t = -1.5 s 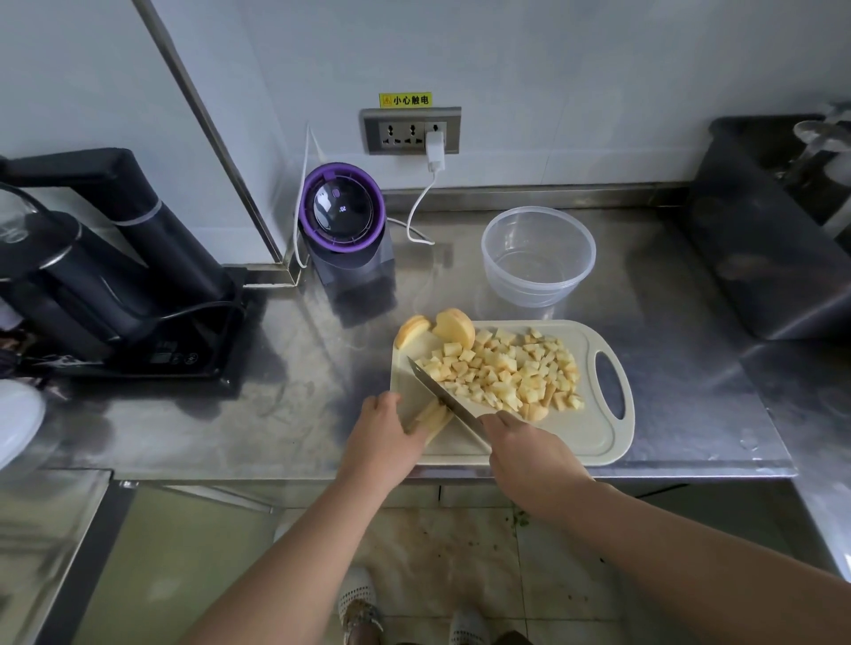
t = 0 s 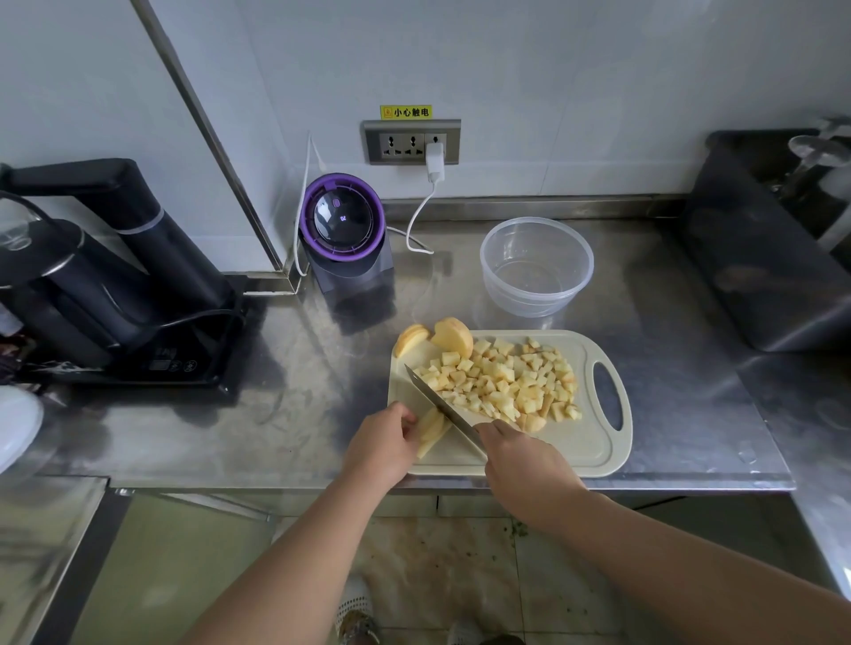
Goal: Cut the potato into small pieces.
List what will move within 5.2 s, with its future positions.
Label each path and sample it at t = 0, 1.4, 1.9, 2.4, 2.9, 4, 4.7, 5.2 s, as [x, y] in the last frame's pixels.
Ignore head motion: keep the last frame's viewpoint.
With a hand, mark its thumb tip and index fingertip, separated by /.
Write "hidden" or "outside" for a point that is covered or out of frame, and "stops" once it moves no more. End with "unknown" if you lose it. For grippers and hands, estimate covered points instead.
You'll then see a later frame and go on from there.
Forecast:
steel cleaver with black handle: [449, 412] [446, 421] [441, 418] [461, 407] [436, 425] [433, 419] [430, 432] [438, 425]
left hand: [414, 423]/[415, 417] [429, 439]/[428, 433] [429, 442]/[427, 436] [431, 441]/[427, 431] [422, 442]/[421, 436] [420, 446]/[398, 416] [416, 437]/[404, 417] [419, 430]/[412, 407]
right hand: [496, 455]/[478, 433] [496, 471]/[473, 438] [491, 476]/[469, 445] [504, 456]/[488, 431] [484, 482]/[463, 450] [484, 465]/[465, 441] [481, 483]/[458, 454] [484, 478]/[466, 446]

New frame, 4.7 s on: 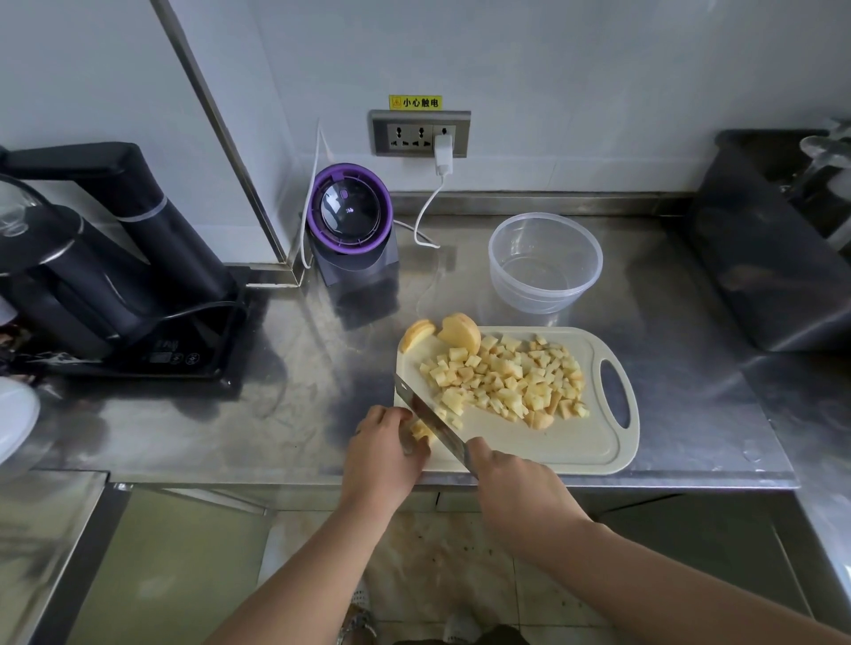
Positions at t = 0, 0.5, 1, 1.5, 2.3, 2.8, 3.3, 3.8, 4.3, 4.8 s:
steel cleaver with black handle: [440, 428] [448, 421] [462, 416] [438, 431] [441, 434] [512, 399] [544, 384] [550, 384] [553, 391] [540, 321]
bunch of potato strips: [422, 430] [423, 425] [429, 419] [420, 433] [422, 433] [479, 411] hidden hidden hidden hidden
left hand: [424, 434]/[411, 413] [427, 426]/[420, 403] [437, 420]/[426, 400] [418, 436]/[412, 416] [424, 435]/[415, 427] [483, 415]/[473, 404] [506, 433]/[500, 371] [465, 347]/[496, 346] [481, 339]/[508, 329] [424, 333]/[417, 314]
right hand: [492, 480]/[468, 451] [495, 476]/[476, 443] [502, 471]/[487, 434] [490, 484]/[468, 456] [492, 482]/[471, 453] [551, 418]/[541, 407] [577, 393]/[567, 400] [654, 444]/[601, 403] [645, 442]/[605, 407] [582, 341]/[558, 325]

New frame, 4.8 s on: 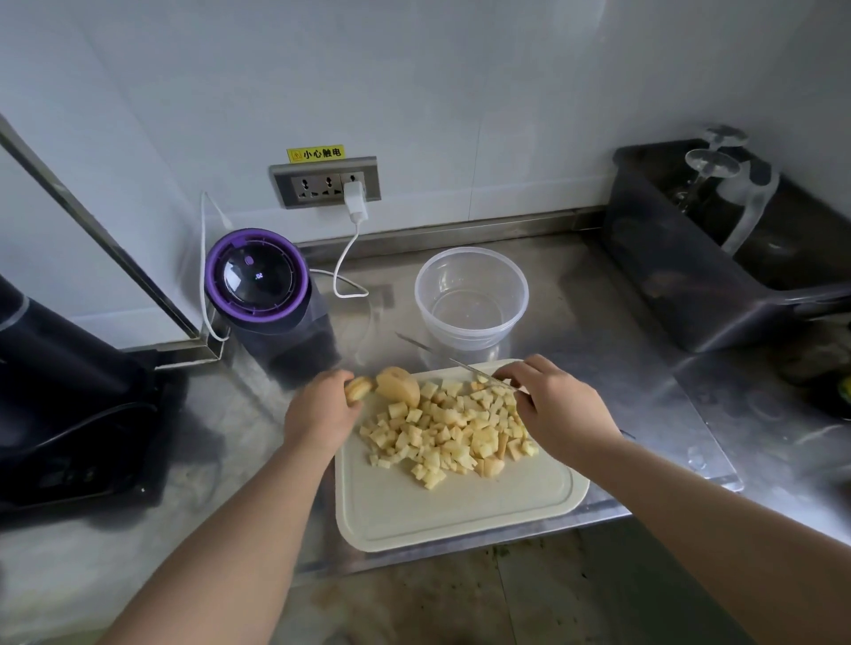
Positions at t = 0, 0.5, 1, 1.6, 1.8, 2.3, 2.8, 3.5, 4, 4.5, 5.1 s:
steel cleaver with black handle: [472, 368] [431, 489] [407, 456] [424, 456] [438, 448] [411, 474] [408, 466] [483, 450] [491, 454] [470, 452] [400, 482]
small potato wedge: [356, 388] [311, 457] [374, 509] [377, 502] [380, 501] [386, 499] [380, 498] hidden hidden [381, 509] [376, 507]
pile of diced potato: [449, 427] [447, 425] [440, 411] [441, 411] [444, 410] [451, 429] stops
left hand: [359, 394]/[349, 373] [297, 455]/[301, 447] [365, 512]/[359, 489] [370, 503]/[363, 485] [375, 499]/[367, 480] [401, 515]/[364, 474] [401, 502]/[367, 479] [456, 433]/[486, 419] [459, 429]/[497, 402] [386, 394]/[406, 365] [370, 500]/[372, 498]
right hand: [515, 384]/[490, 369] [471, 477]/[464, 487] [443, 441]/[433, 443] [456, 446]/[452, 457] [481, 440]/[466, 438] [468, 493]/[449, 481] [478, 486]/[436, 461] [543, 455]/[509, 444] [554, 455]/[517, 447] [537, 460]/[506, 454] [454, 504]/[440, 502]

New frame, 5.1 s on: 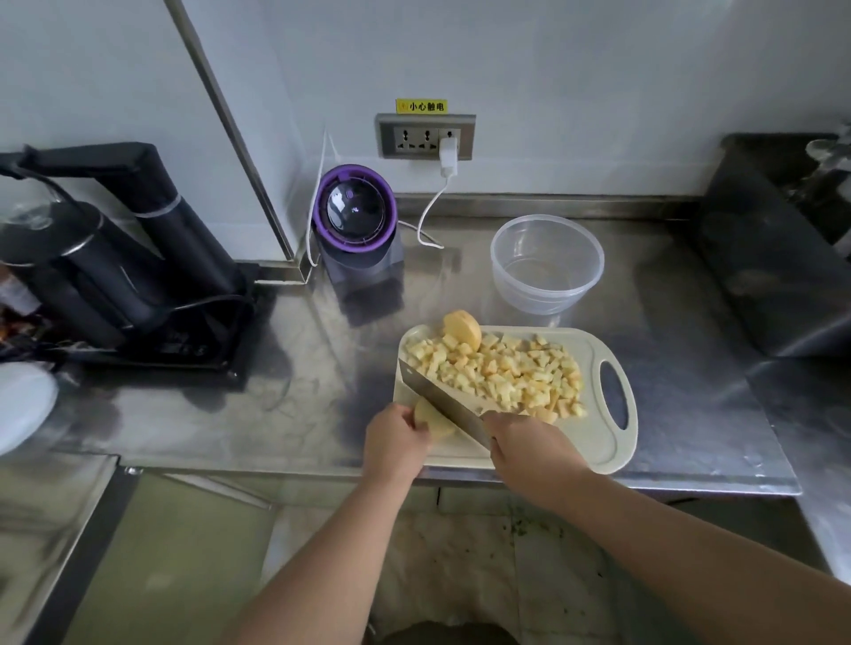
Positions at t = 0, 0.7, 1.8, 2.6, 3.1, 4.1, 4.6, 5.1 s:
steel cleaver with black handle: [453, 408] [454, 387] [438, 406] [440, 412] [436, 408] [459, 379] [491, 371] [492, 408]
left hand: [422, 420]/[424, 420] [420, 412]/[428, 412] [421, 416]/[430, 411] [421, 416]/[429, 413] [425, 415]/[426, 410] [409, 401]/[405, 385] [432, 417]/[446, 390] [460, 426]/[434, 397]
right hand: [500, 436]/[487, 433] [501, 424]/[484, 402] [495, 451]/[471, 424] [496, 453]/[469, 426] [482, 457]/[462, 423] [502, 414]/[491, 401] [528, 405]/[521, 393] [540, 450]/[526, 429]

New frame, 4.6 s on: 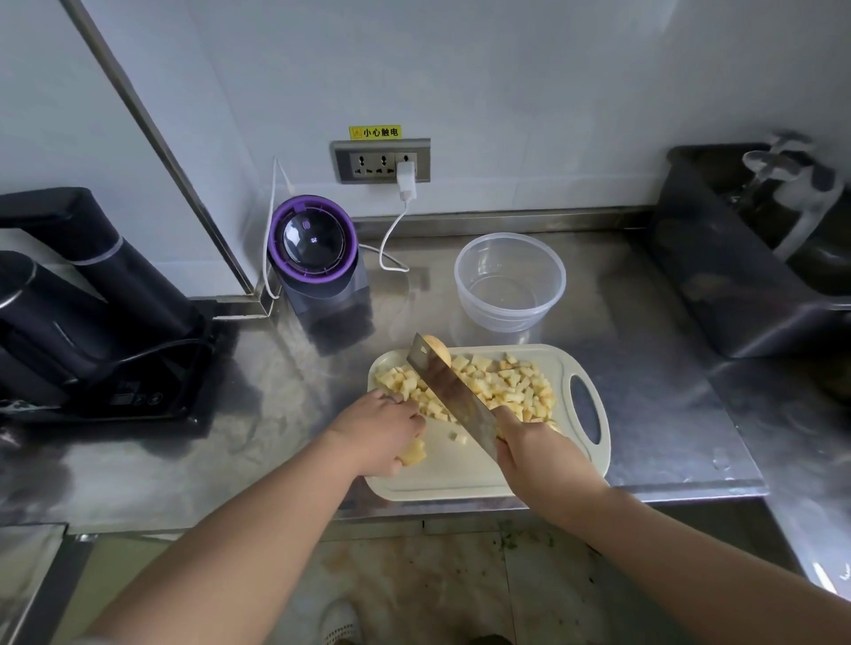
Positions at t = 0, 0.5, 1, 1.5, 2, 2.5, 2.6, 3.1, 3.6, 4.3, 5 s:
steel cleaver with black handle: [460, 399] [465, 436] [453, 457] [457, 435] [432, 451] [423, 451] [423, 451] [444, 436] [419, 456] [413, 458] [422, 452]
pile of diced potato: [492, 386] [492, 386] [492, 386] [481, 399] stops
left hand: [405, 449]/[418, 419] [434, 456]/[407, 427] [422, 469]/[401, 439] [417, 455]/[396, 434] [409, 486]/[412, 465] [408, 482]/[406, 472] [406, 482]/[406, 472] [409, 482]/[412, 466] [399, 490]/[403, 477] [381, 513]/[402, 484] [384, 478]/[382, 468]
right hand: [499, 432]/[492, 419] [515, 476]/[500, 455] [510, 506]/[489, 487] [515, 478]/[491, 447] [493, 498]/[465, 466] [479, 508]/[454, 472] [479, 509]/[455, 473] [498, 483]/[477, 457] [484, 511]/[456, 477] [474, 508]/[450, 478] [482, 497]/[458, 466]

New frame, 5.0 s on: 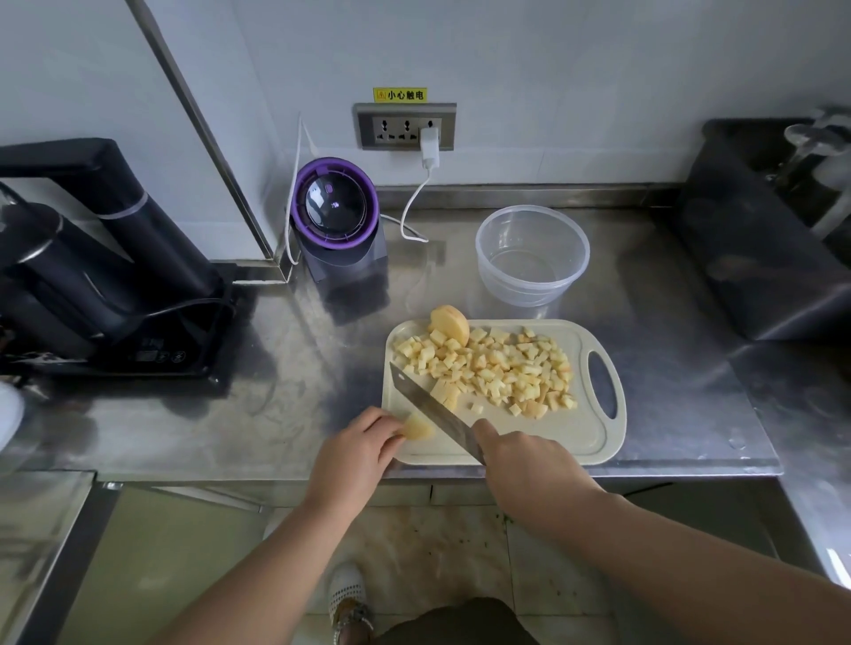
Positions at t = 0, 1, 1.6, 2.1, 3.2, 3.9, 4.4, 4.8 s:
steel cleaver with black handle: [441, 416] [443, 428] [520, 392] [536, 392] [568, 341] [508, 415] [486, 389] [482, 372]
small potato wedge: [418, 426] [442, 399] [484, 410] [485, 413] [485, 413] hidden hidden hidden
large rounded potato chunk: [449, 323] [449, 323] [449, 323] [449, 323] [454, 330] [390, 368] [435, 438] [439, 437]
pile of diced potato: [495, 367] [495, 367] [495, 367] [495, 367] [495, 367] [493, 366] [477, 352] [478, 344]
left hand: [402, 442]/[399, 432] [407, 452]/[407, 445] [475, 406]/[469, 399] [449, 366]/[483, 375] [449, 318]/[462, 311] [390, 380]/[384, 349] [418, 445]/[431, 420] [430, 442]/[439, 419]
right hand: [500, 462]/[476, 432] [493, 471]/[476, 446] [562, 411]/[544, 389] [643, 446]/[593, 407] [610, 354]/[587, 339] [557, 407]/[564, 423] [535, 381]/[547, 392] [528, 370]/[534, 384]

